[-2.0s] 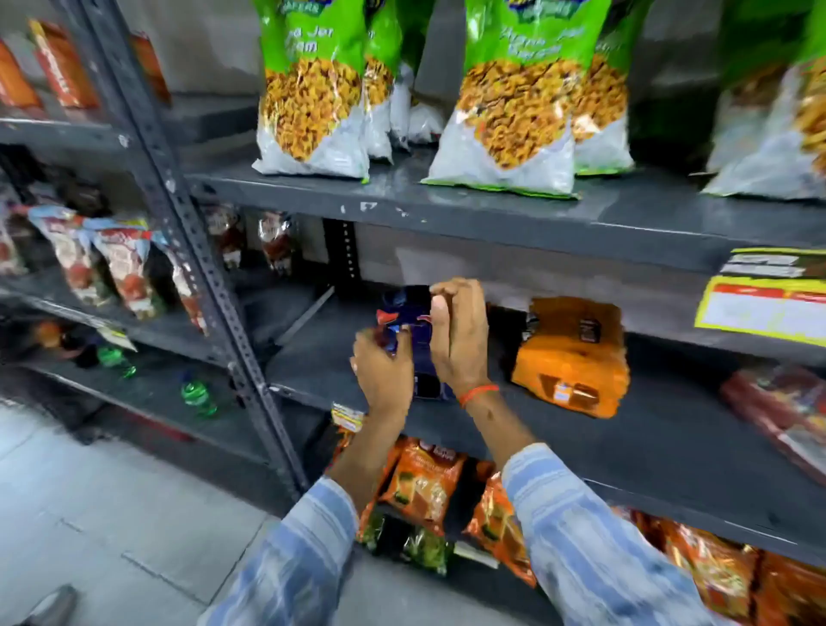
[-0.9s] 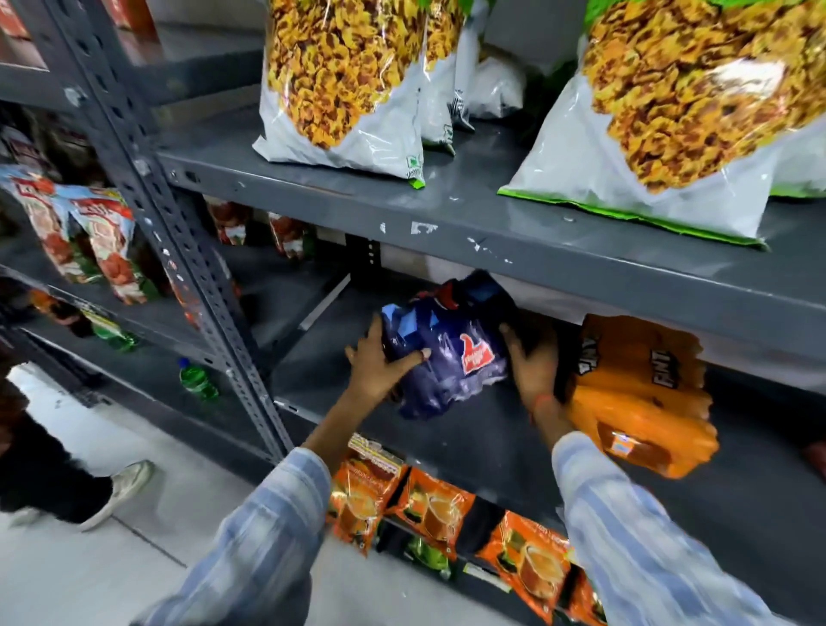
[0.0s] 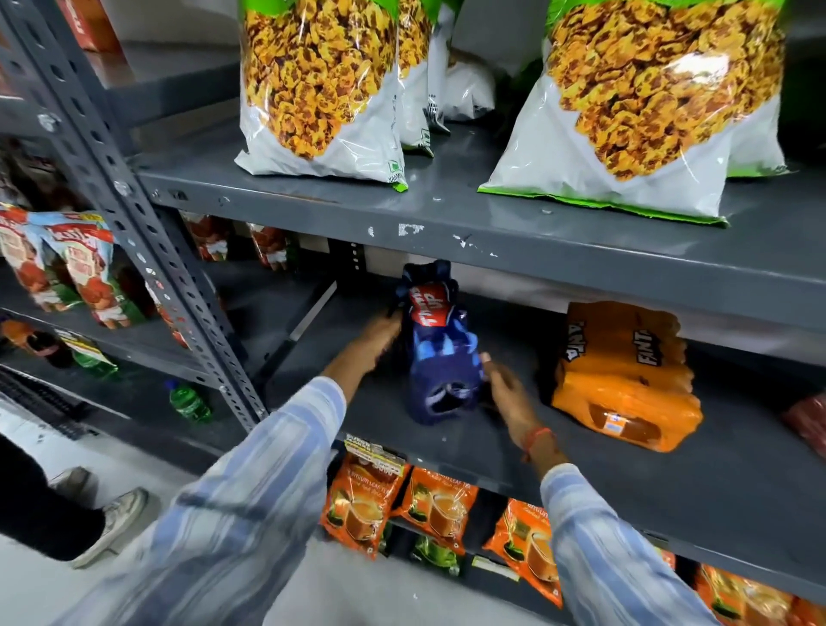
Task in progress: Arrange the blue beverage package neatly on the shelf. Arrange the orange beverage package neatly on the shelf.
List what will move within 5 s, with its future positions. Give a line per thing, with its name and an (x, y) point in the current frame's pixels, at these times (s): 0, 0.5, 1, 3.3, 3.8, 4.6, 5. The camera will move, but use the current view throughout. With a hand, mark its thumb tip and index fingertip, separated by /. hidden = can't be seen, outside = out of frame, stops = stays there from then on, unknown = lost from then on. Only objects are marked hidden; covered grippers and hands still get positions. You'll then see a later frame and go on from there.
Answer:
blue Thums Up bottle pack: (438, 342) (432, 334) (415, 330) (334, 357) stops
orange Fanta bottle pack: (626, 374) (626, 374) (626, 374) hidden (670, 377) (643, 386) (643, 384)
left hand: (406, 312)/(408, 317) (449, 359)/(404, 341) (370, 334)/(361, 310) unknown
right hand: (480, 358)/(467, 368) (468, 344)/(466, 334) (468, 316)/(460, 321) unknown

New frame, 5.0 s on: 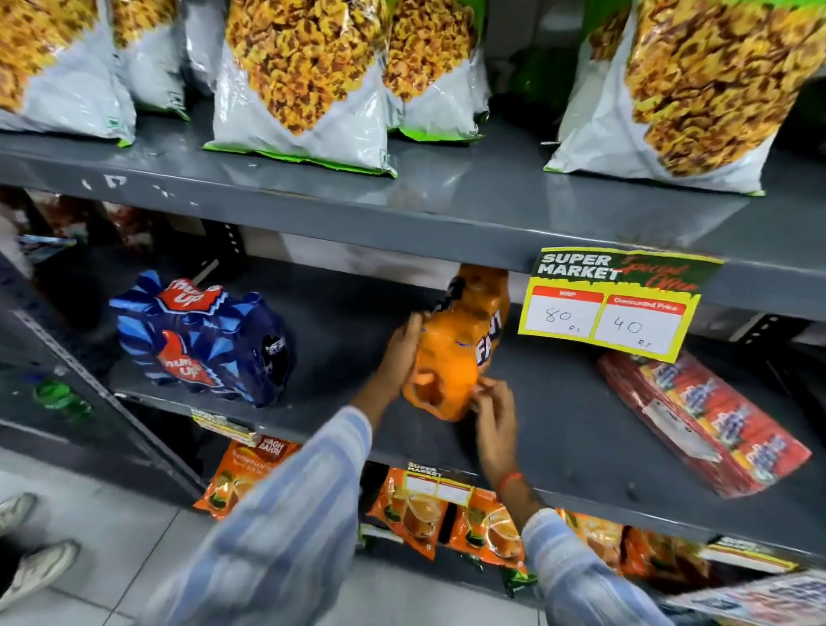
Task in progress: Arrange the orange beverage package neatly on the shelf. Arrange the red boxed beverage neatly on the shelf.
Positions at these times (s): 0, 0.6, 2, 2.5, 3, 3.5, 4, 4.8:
orange Fanta bottle pack: (458, 342) (462, 333) (437, 394) stops
red juice carton multipack: (703, 419) (703, 419) (703, 419) (758, 425) (766, 427) (762, 419) (755, 413) (771, 420)
left hand: (423, 317)/(437, 328) (425, 346)/(405, 329) (420, 418)/(351, 358) (678, 425)/(609, 375) (694, 436)/(681, 429) (661, 427)/(636, 401) (650, 398)/(656, 410) (705, 446)/(719, 413)
right hand: (475, 394)/(467, 392) (520, 326)/(523, 322) (513, 414)/(538, 392) (681, 409)/(708, 390) (734, 421)/(726, 419) (720, 436)/(717, 407) (692, 438)/(680, 419) (753, 457)/(743, 453)

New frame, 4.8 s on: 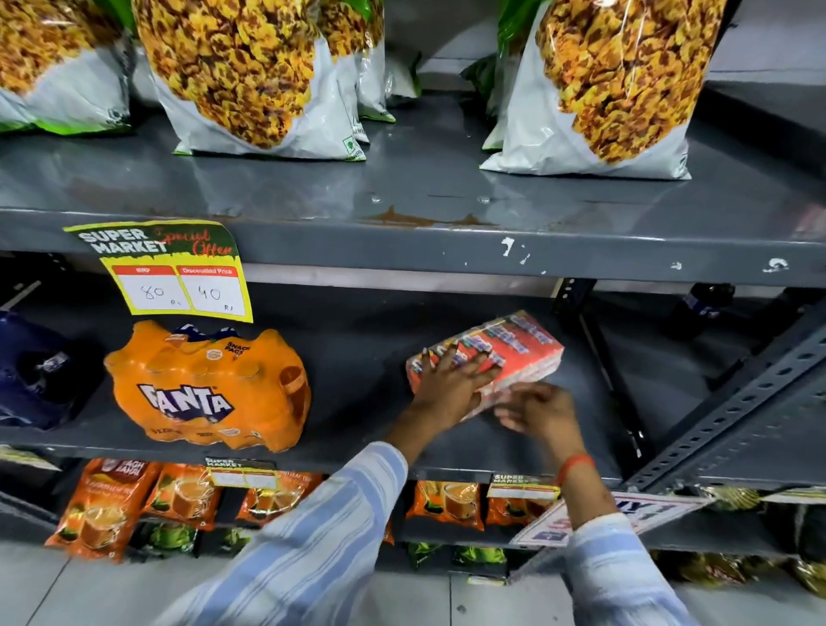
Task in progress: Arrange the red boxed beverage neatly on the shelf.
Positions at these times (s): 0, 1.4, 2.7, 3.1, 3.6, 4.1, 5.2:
red juice carton multipack: (485, 363) (487, 362) (466, 372) (481, 417) (505, 423) (509, 425) (467, 419)
left hand: (482, 395)/(498, 364) (472, 361)/(442, 339) (408, 363)/(406, 352) (408, 411)/(405, 388) (437, 415)/(430, 390) (434, 431)/(426, 400) (269, 419)/(221, 370)
right hand: (518, 399)/(506, 396) (567, 372)/(560, 375) (539, 365)/(525, 363) (561, 420)/(547, 408) (590, 424)/(572, 416) (595, 426)/(598, 417) unknown

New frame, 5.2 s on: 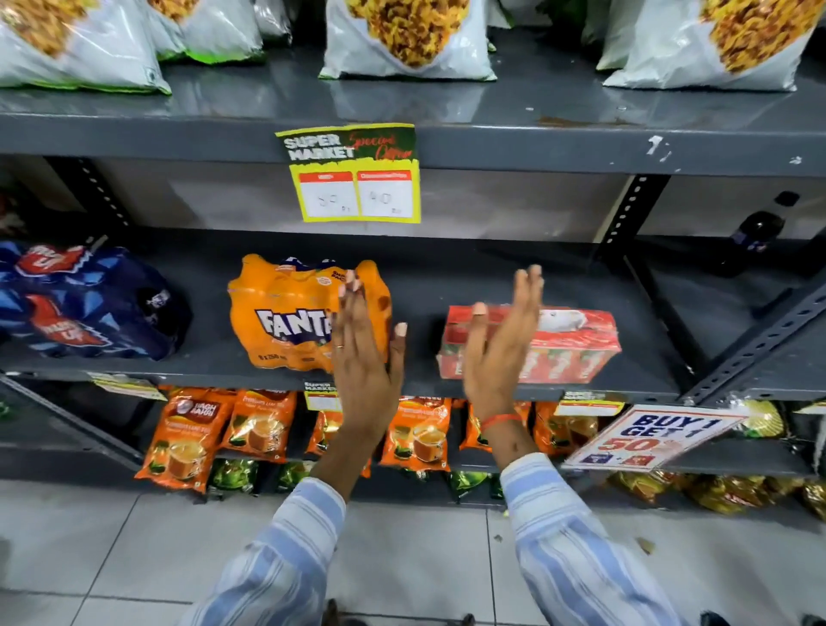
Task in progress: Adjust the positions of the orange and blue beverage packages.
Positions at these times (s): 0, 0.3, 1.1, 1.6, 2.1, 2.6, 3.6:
blue Thums Up bottle pack: (88, 301) (88, 301) (88, 301) (88, 301) (88, 301) (140, 308) (164, 306)
orange Fanta bottle pack: (307, 314) (308, 312) (325, 316) (315, 313) (288, 311) stops
left hand: (398, 324)/(352, 282) (273, 320)/(211, 293) (291, 338)/(265, 317) (270, 332)/(255, 310) (39, 268)/outside (52, 294)/(29, 287) (76, 300)/(42, 290)

